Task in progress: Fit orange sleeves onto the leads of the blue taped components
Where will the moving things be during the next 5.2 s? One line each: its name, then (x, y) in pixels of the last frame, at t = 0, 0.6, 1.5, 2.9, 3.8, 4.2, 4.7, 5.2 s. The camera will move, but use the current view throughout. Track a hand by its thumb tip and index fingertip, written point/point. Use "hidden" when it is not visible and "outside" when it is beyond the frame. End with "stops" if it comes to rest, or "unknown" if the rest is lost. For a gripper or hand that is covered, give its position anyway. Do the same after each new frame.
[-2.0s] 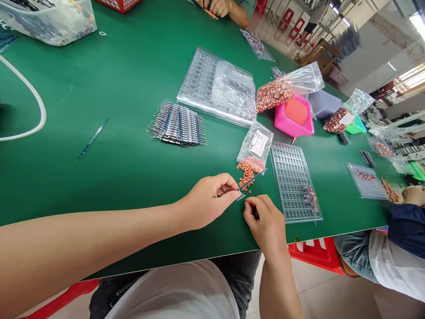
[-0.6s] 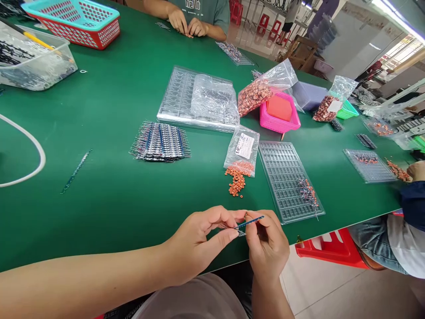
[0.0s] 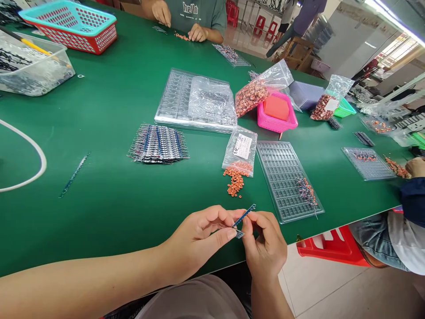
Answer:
blue component strip: (242, 218) (243, 217) (238, 207) (238, 203) stops
left hand: (238, 230)/(233, 235) (235, 229)/(232, 233) (239, 221)/(232, 222) (238, 222)/(231, 222) (238, 224)/(232, 224) stops
right hand: (247, 219)/(244, 215) (246, 221)/(244, 216) (247, 222)/(244, 222) (243, 224)/(242, 227) stops

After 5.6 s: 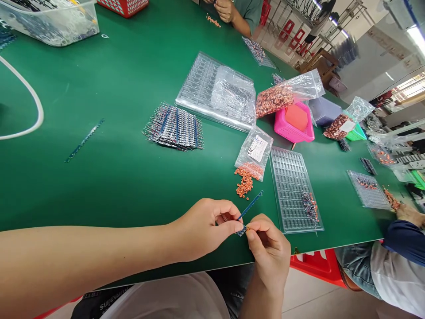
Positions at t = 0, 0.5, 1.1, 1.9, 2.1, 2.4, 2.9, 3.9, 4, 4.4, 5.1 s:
blue component strip: (248, 208) (249, 216) (249, 217) (248, 216) (251, 208) (245, 206) (249, 206) (254, 225) (256, 224) (246, 201) (243, 193)
small orange sleeve: (246, 229) (244, 234) (242, 237) (240, 237) (245, 232) hidden hidden hidden hidden hidden hidden
left hand: (245, 224)/(240, 231) (244, 228)/(238, 236) (240, 230)/(236, 239) (238, 229)/(235, 239) (245, 227)/(239, 233) (246, 226)/(238, 230) (245, 230)/(244, 227) (243, 233)/(241, 240) (243, 233)/(240, 238) (246, 217)/(236, 221) (243, 210)/(236, 213)
right hand: (248, 230)/(247, 232) (245, 235)/(244, 233) (243, 236)/(243, 235) (241, 233)/(241, 234) (246, 229)/(244, 228) (252, 227)/(246, 225) (248, 228)/(246, 231) (253, 230)/(249, 233) (254, 227)/(250, 231) (305, 230)/(301, 228) (308, 212)/(304, 206)

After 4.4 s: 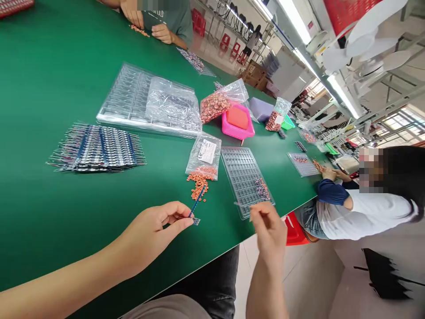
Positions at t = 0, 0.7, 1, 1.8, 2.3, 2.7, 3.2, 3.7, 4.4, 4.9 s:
blue component strip: (196, 204) (192, 197) (188, 193) (192, 191) (200, 209) (205, 223) (205, 224) (201, 219) stops
small orange sleeve: hidden hidden hidden (202, 202) (204, 217) (207, 215) (207, 216) (202, 224) hidden hidden
left hand: (196, 218)/(190, 225) (193, 213)/(188, 218) (187, 208)/(184, 213) (189, 209)/(188, 212) (194, 223)/(193, 226) (195, 234)/(192, 238) (195, 234)/(193, 239) (196, 231)/(188, 236) (194, 231)/(192, 235) (194, 230)/(193, 233)
right hand: (252, 210)/(250, 209) (255, 194)/(252, 191) (208, 206)/(203, 202) (206, 203)/(202, 203) (209, 217)/(205, 222) (210, 218)/(206, 220) (210, 220)/(206, 218) (209, 221)/(205, 218) stops

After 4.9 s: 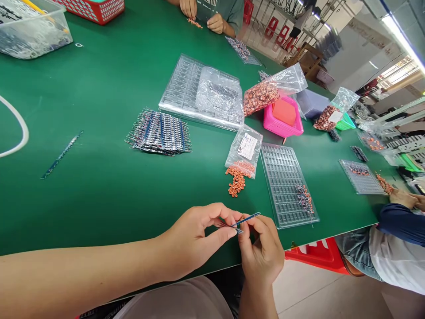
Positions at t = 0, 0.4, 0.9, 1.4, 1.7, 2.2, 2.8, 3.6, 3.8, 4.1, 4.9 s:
blue component strip: (245, 220) (241, 211) (242, 204) (242, 204) (242, 204) (243, 201) (242, 202) (244, 206) (244, 207) (243, 208) (242, 210)
small orange sleeve: hidden (244, 220) (245, 223) (244, 223) (243, 224) (244, 228) (245, 228) (241, 231) (240, 232) (239, 234) (237, 237)
right hand: (244, 224)/(243, 219) (246, 225)/(244, 223) (246, 227)/(244, 226) (245, 227)/(243, 225) (246, 227)/(242, 226) (246, 228)/(243, 227) (245, 228)/(243, 228) (241, 232)/(239, 229) (240, 233)/(237, 230) (239, 234)/(237, 232) (237, 234)/(234, 235)

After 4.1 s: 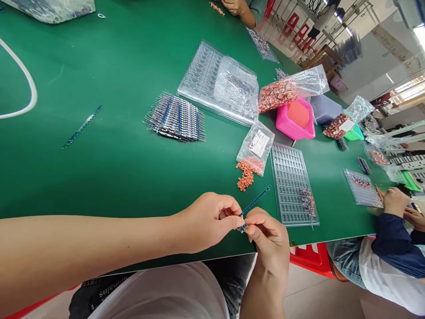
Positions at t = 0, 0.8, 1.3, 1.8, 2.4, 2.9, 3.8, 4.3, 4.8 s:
blue component strip: (253, 202) (252, 204) (253, 211) (253, 206) (256, 197) (260, 204) (249, 197) (251, 195) (245, 174)
small orange sleeve: (246, 226) (245, 229) (244, 232) (245, 230) (247, 222) (250, 223) (257, 224) (317, 198) hidden
thin component with metal leads: hidden hidden hidden hidden hidden hidden (249, 224) (313, 198) hidden
left hand: (245, 220)/(239, 226) (242, 220)/(236, 227) (242, 225)/(235, 234) (243, 222)/(236, 230) (249, 217)/(242, 220) (248, 218)/(245, 220) (246, 210)/(237, 214) (247, 209)/(238, 212) (244, 191)/(236, 192)
right hand: (247, 226)/(245, 224) (245, 226)/(243, 226) (243, 230)/(243, 231) (246, 227)/(243, 229) (250, 223)/(247, 220) (253, 220)/(251, 217) (262, 226)/(257, 225) (324, 197)/(318, 195) (275, 213)/(261, 211)

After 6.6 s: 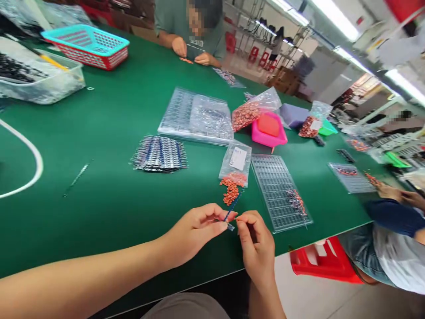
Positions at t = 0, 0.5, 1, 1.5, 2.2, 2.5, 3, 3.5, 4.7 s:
blue component strip: (232, 208) (235, 211) (237, 214) (246, 242) (244, 229) (241, 222) (236, 212) (237, 207) (235, 208)
small orange sleeve: (236, 220) (233, 220) (233, 222) (237, 220) (237, 220) (237, 222) (236, 223) (237, 227) (236, 230)
left hand: (232, 223)/(227, 226) (231, 228)/(228, 230) (231, 230)/(229, 233) (228, 240)/(230, 246) (227, 235)/(228, 239) (229, 231)/(227, 236) (230, 228)/(228, 231) (234, 225)/(229, 225) (232, 227)/(228, 230)
right hand: (241, 221)/(236, 224) (239, 226)/(233, 221) (238, 226)/(235, 227) (238, 226)/(236, 225) (241, 226)/(237, 223) (240, 226)/(237, 223) (239, 227)/(236, 227) (240, 230)/(238, 231) (239, 231)/(237, 232)

